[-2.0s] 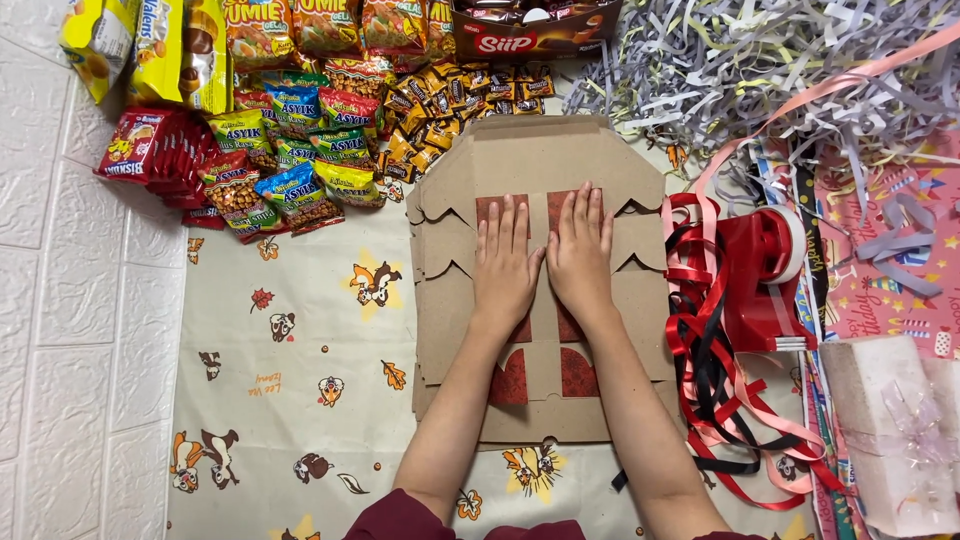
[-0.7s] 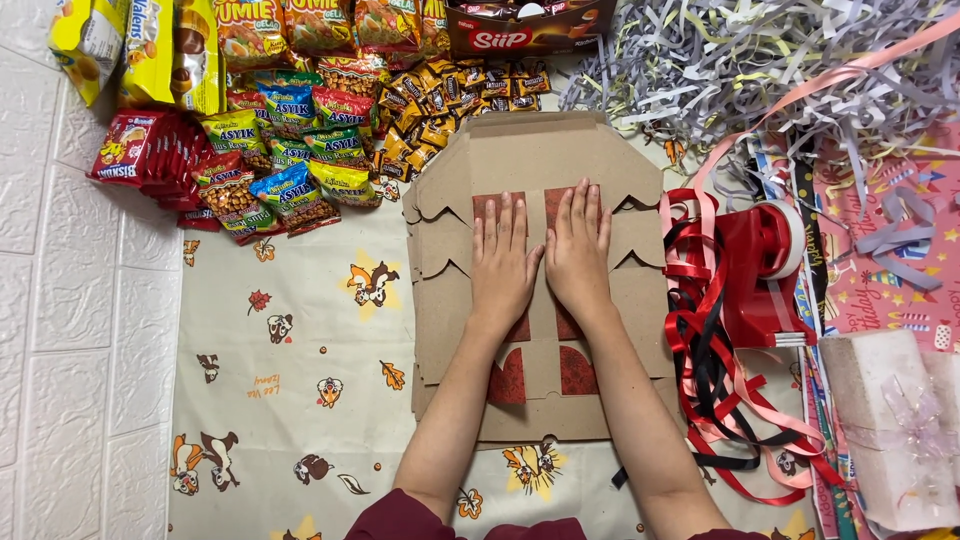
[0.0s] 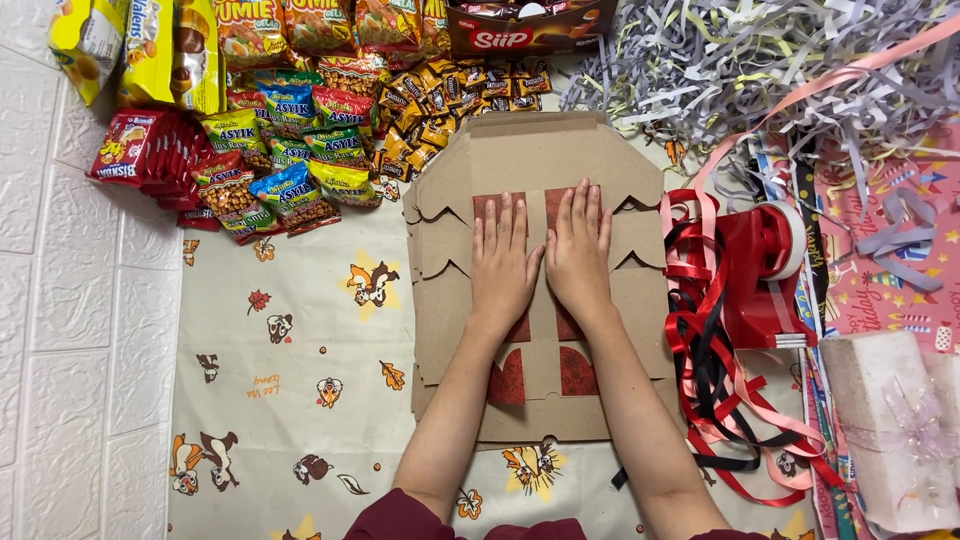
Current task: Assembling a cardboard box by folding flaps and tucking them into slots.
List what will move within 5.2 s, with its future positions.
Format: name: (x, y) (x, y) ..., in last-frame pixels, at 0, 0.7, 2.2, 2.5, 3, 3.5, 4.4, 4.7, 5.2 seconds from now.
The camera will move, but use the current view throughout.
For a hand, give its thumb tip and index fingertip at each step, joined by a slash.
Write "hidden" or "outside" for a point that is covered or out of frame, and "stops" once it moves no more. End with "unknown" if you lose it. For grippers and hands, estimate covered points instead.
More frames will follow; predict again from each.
right hand: (552, 233)/(567, 192) (550, 234)/(567, 192) (552, 231)/(568, 195) (543, 251)/(565, 212) (548, 308)/(563, 270) (552, 363)/(564, 324) (540, 239)/(560, 203) (537, 239)/(562, 203) (552, 258)/(522, 232)

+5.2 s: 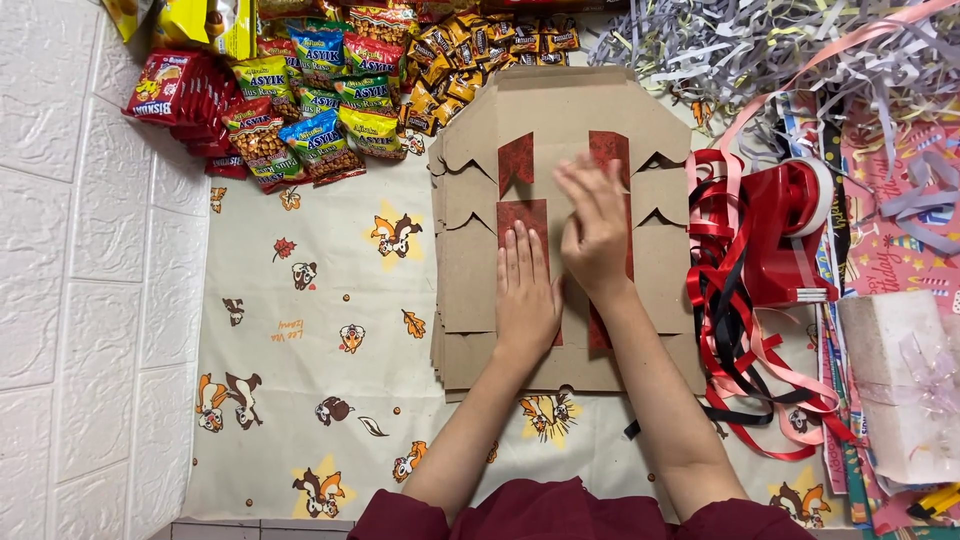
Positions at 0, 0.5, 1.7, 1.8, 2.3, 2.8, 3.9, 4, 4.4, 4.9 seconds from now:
brown cardboard box blank with red patterned flaps: (562, 219) (565, 219) (566, 223) (567, 222) (567, 227) (590, 235) (564, 230) stops
left hand: (561, 277)/(533, 233) (552, 289)/(536, 241) (563, 277)/(533, 233) (563, 277)/(533, 234) (563, 283)/(534, 238) (546, 311)/(536, 270) (555, 283)/(559, 260) stops
right hand: (580, 205)/(552, 174) (524, 218)/(495, 189) (629, 216)/(642, 192) (623, 215)/(636, 199) (614, 221)/(626, 206) (644, 246)/(716, 151) (600, 235)/(615, 195) (603, 233)/(616, 196) (603, 232)/(617, 196) (587, 231)/(616, 199)

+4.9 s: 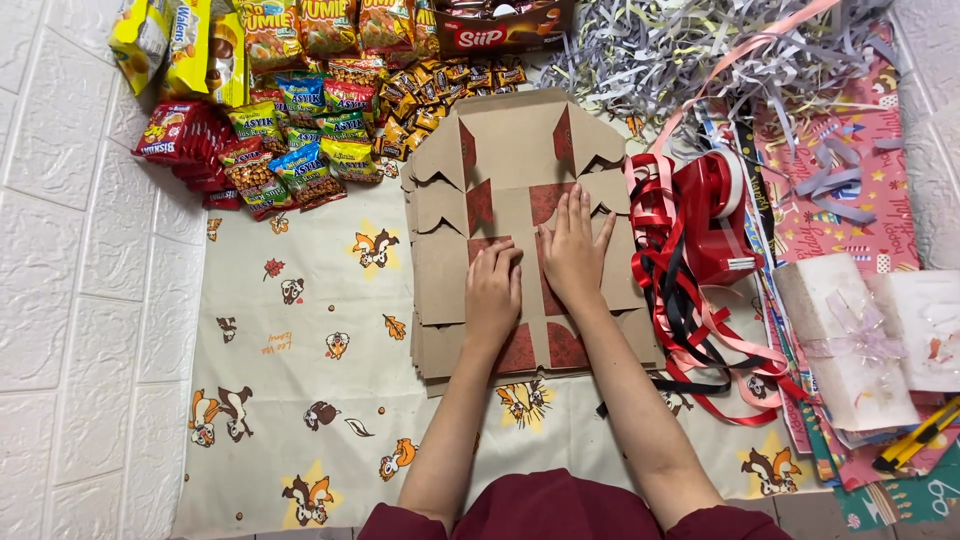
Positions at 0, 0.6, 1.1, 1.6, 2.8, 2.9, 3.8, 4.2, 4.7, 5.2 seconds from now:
brown cardboard box blank with red patterned flaps: (522, 229) (522, 228) (523, 221) (522, 172) (505, 180) (503, 181) (511, 175) (511, 176) (517, 175) (538, 170)
left hand: (518, 269)/(520, 255) (510, 270)/(521, 253) (469, 265)/(482, 257) (477, 261)/(477, 240) (441, 236)/(446, 232) (438, 237)/(442, 233) (462, 239)/(469, 233) (460, 236)/(468, 258) (472, 241)/(478, 253) (493, 252)/(492, 225)
right hand: (541, 226)/(563, 197) (551, 226)/(564, 195) (552, 224)/(565, 192) (558, 171)/(568, 135) (484, 326)/(476, 234) (485, 335)/(468, 235) (488, 250)/(481, 239) (486, 256)/(477, 237) (491, 249)/(480, 234) (504, 242)/(495, 232)

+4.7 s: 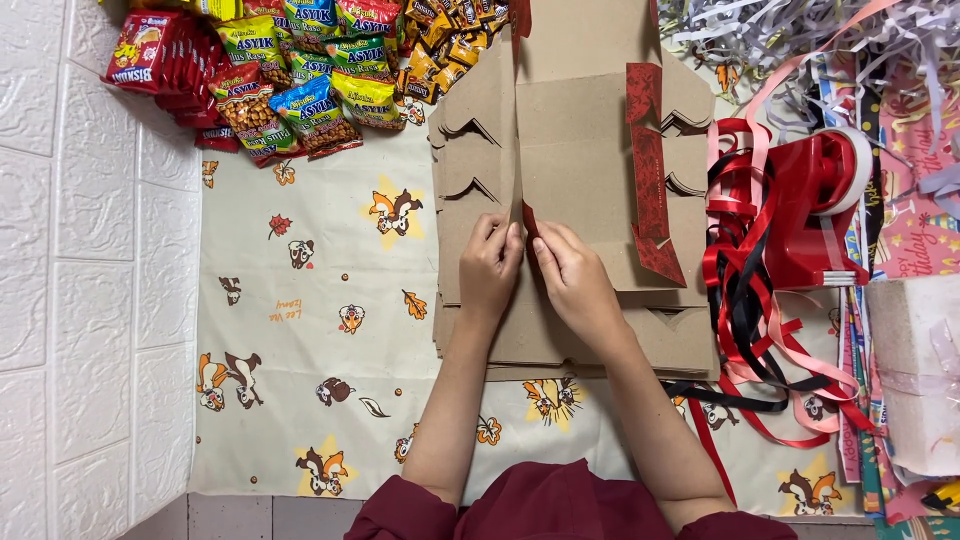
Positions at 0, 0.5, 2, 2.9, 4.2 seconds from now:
brown cardboard box blank with red patterned flaps: (581, 145) (609, 141) (611, 128) (615, 152) (562, 164)
left hand: (514, 224)/(519, 236) (539, 239)/(543, 207) (515, 230)/(538, 213) (509, 236)/(538, 227) (621, 309)/(603, 276)
right hand: (540, 239)/(527, 217) (555, 230)/(544, 214) (688, 209)/(682, 184) (695, 222)/(691, 195) (650, 234)/(666, 171)

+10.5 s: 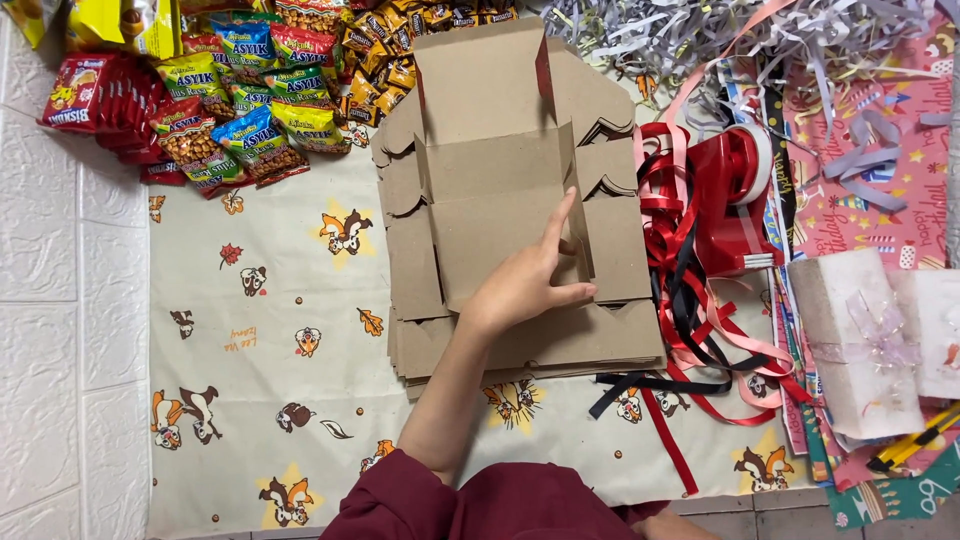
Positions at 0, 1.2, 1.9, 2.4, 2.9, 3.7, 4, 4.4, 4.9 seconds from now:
left hand: (596, 294)/(572, 193) (531, 272)/(574, 218) (538, 261)/(573, 214) (533, 257)/(565, 213) (535, 258)/(575, 206) (539, 256)/(577, 215) (543, 259)/(573, 211) (542, 265)/(568, 216) (545, 268)/(565, 221)
right hand: outside/(621, 538) (600, 263)/(608, 283) (606, 262)/(623, 294) (605, 256)/(605, 239) (613, 253)/(620, 201) (614, 251)/(610, 195) (608, 249)/(602, 194) (590, 239)/(592, 205) (573, 224)/(583, 220)

